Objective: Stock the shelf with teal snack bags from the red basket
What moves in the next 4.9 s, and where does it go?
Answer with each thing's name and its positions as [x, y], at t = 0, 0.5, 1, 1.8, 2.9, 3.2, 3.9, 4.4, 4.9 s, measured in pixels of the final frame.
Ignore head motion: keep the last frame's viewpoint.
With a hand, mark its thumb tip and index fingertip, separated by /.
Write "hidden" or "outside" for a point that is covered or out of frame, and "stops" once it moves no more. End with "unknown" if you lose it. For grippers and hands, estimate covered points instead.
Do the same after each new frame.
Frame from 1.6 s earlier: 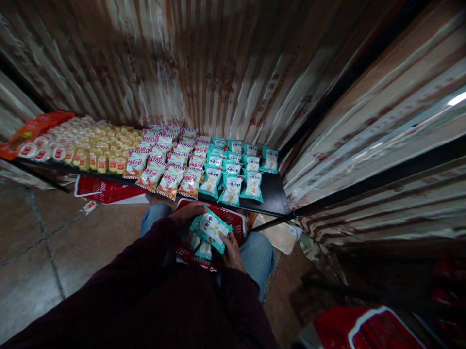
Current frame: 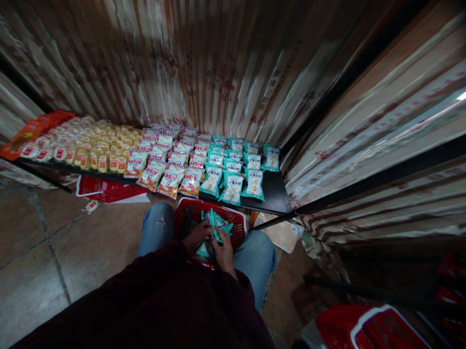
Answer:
teal snack bag: [215, 230] [207, 237] [210, 231] [213, 234] [225, 228] [233, 227] [265, 212] [278, 194] [282, 183]
left hand: [213, 228]/[212, 225] [211, 227]/[207, 225] [212, 230]/[211, 224] [215, 226]/[214, 222] [218, 235]/[223, 228] [223, 239]/[231, 226] [255, 228]/[263, 221] [270, 206]/[277, 204] [275, 194]/[280, 193]
right hand: [213, 237]/[215, 228] [206, 241]/[206, 229] [214, 236]/[215, 227] [218, 238]/[217, 227] [228, 235]/[224, 232] [239, 233]/[234, 229] [276, 216]/[267, 220] [291, 200]/[283, 202] [291, 191]/[287, 191]

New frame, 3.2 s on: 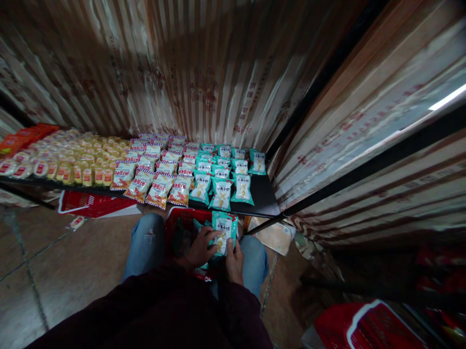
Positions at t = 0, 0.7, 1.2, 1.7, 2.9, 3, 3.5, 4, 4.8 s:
teal snack bag: [224, 234] [255, 215] [267, 195] [271, 184] [263, 173] stops
left hand: [214, 247]/[222, 233] [245, 233]/[252, 226] [258, 210]/[265, 208] [263, 198]/[268, 196] unknown
right hand: [230, 240]/[225, 236] [264, 220]/[257, 224] [277, 203]/[272, 205] [278, 194]/[275, 193] [271, 181]/[270, 181] [271, 181]/[271, 181] [267, 183]/[268, 174] stops

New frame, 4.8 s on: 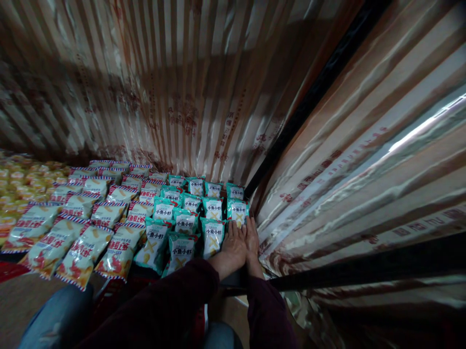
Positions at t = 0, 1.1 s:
left hand: [240, 243]/[242, 227] [231, 321]/[237, 287]
right hand: [244, 228]/[246, 218] [236, 282]/[232, 269]

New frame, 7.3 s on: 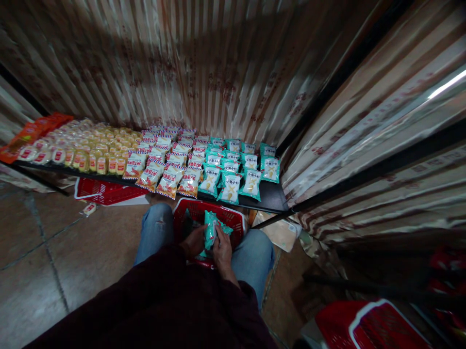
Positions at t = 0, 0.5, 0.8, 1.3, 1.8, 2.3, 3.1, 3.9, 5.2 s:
teal snack bag: [211, 231] [216, 226] [218, 228] [222, 229] [228, 229] [237, 228] [256, 219] [260, 199] [256, 188]
right hand: [217, 237]/[214, 226] [215, 232]/[221, 223] [216, 231]/[221, 224] [230, 232]/[224, 232] [236, 230]/[229, 230] [247, 227]/[238, 228] [263, 221]/[256, 219] [266, 201]/[263, 198] [261, 184]/[261, 180]

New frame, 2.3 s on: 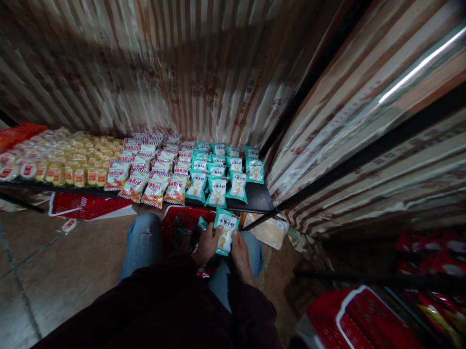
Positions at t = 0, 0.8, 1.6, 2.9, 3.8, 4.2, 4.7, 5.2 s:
teal snack bag: [225, 232] [243, 222] [246, 201] [242, 190] [240, 188] stops
left hand: [222, 228]/[221, 227] [236, 218]/[238, 220] [242, 205]/[239, 194] [240, 198]/[230, 185] [241, 192]/[229, 182] stops
right hand: [235, 231]/[227, 231] [249, 223]/[244, 221] [252, 203]/[249, 200] [246, 187]/[246, 182] [245, 182]/[248, 178] stops

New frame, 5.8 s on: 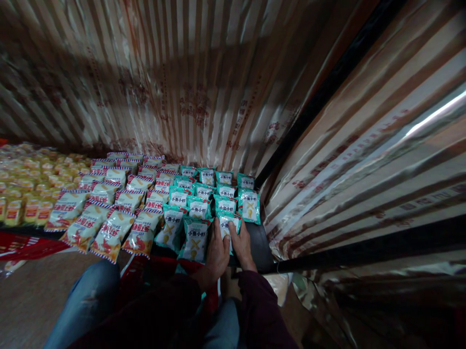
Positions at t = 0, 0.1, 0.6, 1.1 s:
left hand: [227, 236]/[217, 219] [227, 236]/[217, 219] [228, 250]/[222, 227] [223, 289]/[230, 263]
right hand: [231, 223]/[235, 213] [231, 223]/[237, 213] [238, 233]/[244, 222] [240, 256]/[244, 246]

